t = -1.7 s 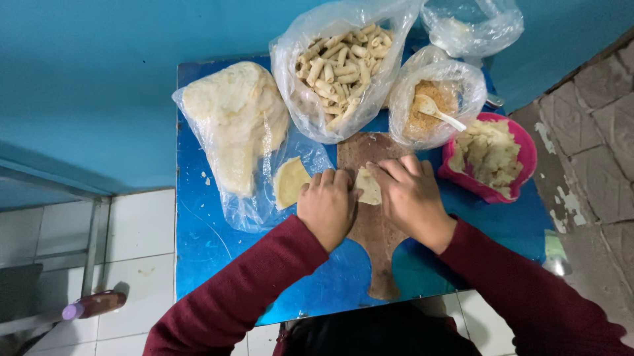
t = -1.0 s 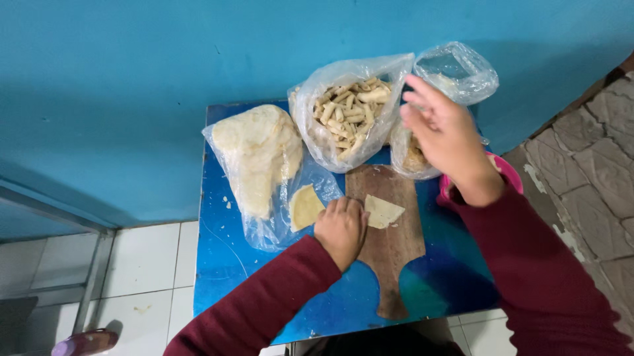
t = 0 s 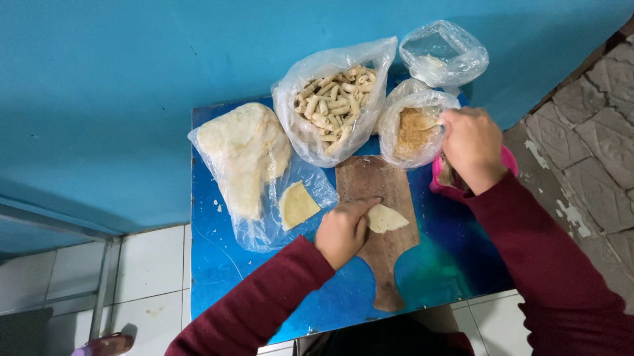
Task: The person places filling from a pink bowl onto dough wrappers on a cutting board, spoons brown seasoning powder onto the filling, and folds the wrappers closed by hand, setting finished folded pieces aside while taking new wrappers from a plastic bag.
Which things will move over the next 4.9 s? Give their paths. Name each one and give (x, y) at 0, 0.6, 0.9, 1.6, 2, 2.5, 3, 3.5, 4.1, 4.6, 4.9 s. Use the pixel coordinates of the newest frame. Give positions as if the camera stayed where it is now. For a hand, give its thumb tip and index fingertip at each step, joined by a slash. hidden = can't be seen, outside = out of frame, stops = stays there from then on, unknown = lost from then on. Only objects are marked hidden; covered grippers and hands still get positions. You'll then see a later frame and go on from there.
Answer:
white plastic spoon: (434, 124) (440, 130) (415, 182) (393, 211) (407, 196) (420, 140) stops
thin pale dough wrapper: (385, 220) (381, 218) (381, 218) (381, 220) (382, 219) (383, 221) (379, 222) (376, 223) (373, 221) stops
left hand: (362, 218)/(377, 200) (366, 213)/(370, 189) (360, 218)/(358, 192) (361, 222)/(368, 194) (362, 221)/(372, 196) (363, 220)/(376, 196) (368, 222)/(376, 199) (368, 226)/(377, 199) (361, 234)/(371, 221) (371, 229)/(368, 218) (372, 226)/(365, 220)
right hand: (443, 114)/(439, 114) (464, 117)/(456, 116) (446, 179)/(435, 175) (427, 216)/(414, 208) (437, 198)/(428, 191) (409, 191)/(408, 188) (391, 226)/(397, 219) (384, 223)/(389, 204) (383, 242)/(379, 224) (382, 236)/(383, 224) (377, 225)/(383, 222)

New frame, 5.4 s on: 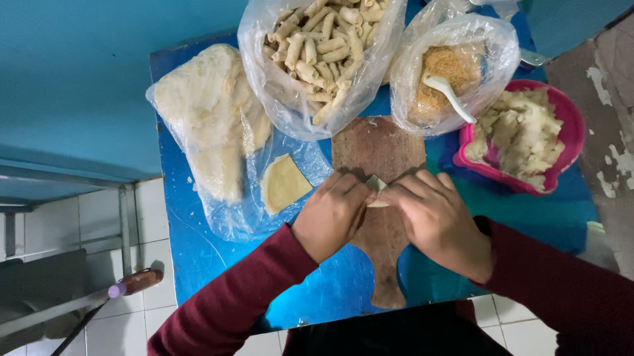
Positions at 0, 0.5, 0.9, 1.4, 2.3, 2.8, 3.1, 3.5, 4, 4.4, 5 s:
thin pale dough wrapper: (376, 194) (375, 200) (377, 201) (376, 195) (372, 182) (376, 180) (371, 181) (303, 54) hidden hidden hidden
stack of yellowish dough wrappers: (283, 184) (283, 184) (283, 184) (283, 184) (283, 184) (283, 184) (283, 184) (283, 184) (283, 184) (292, 176) (363, 162)
left hand: (366, 203)/(371, 193) (369, 220)/(369, 209) (365, 205)/(370, 201) (368, 207)/(369, 197) (358, 190)/(367, 173) (371, 188)/(373, 170) (365, 187)/(366, 171) (309, 66)/(307, 51) (286, 163)/(278, 142) (290, 159)/(278, 157) (330, 145)/(356, 133)
right hand: (398, 205)/(383, 195) (386, 212)/(385, 207) (381, 206)/(386, 199) (390, 202)/(384, 195) (386, 196)/(374, 177) (392, 175)/(387, 158) (377, 191)/(371, 180) (375, 185)/(377, 151) (372, 202)/(365, 170) (367, 274)/(360, 264) (383, 295)/(393, 281)

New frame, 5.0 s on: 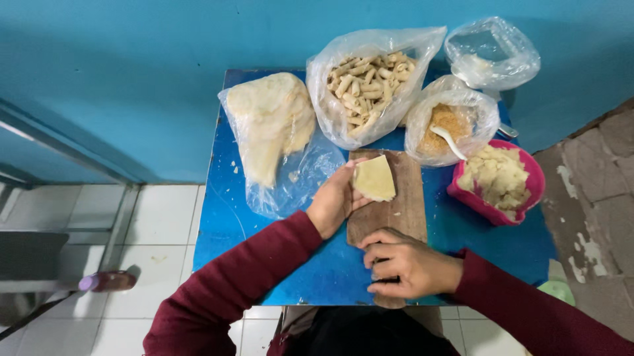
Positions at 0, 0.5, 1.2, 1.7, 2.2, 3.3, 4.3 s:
stack of yellowish dough wrappers: (374, 179) (371, 166) (350, 178) (346, 173) (351, 173) (351, 184) (361, 186)
thin pale dough wrapper: hidden hidden (429, 160) (382, 167) (382, 171) (382, 171) hidden
thin pale dough wrapper: hidden hidden hidden hidden hidden (421, 153) (379, 164)
left hand: (349, 164)/(370, 161) (360, 179)/(371, 163) (331, 184)/(343, 173) (334, 184)/(341, 165) (339, 188)/(346, 166) (332, 188)/(343, 181) (342, 186)/(354, 181)
right hand: (374, 293)/(384, 281) (372, 183)/(374, 175) (442, 160)/(438, 159) (377, 189)/(378, 184) (375, 191)/(378, 181) (442, 157)/(441, 158) (381, 203)/(392, 177)

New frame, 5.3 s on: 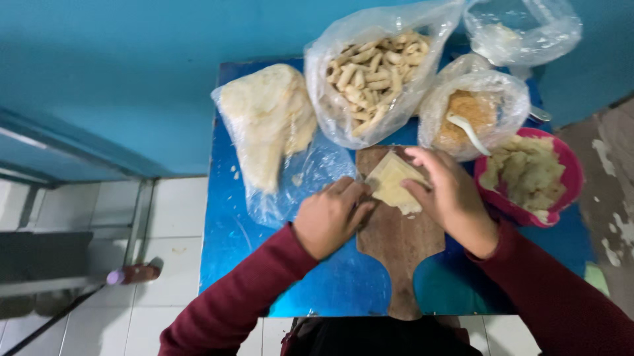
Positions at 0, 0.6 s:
left hand: (368, 209)/(367, 192) (254, 185)/(261, 188)

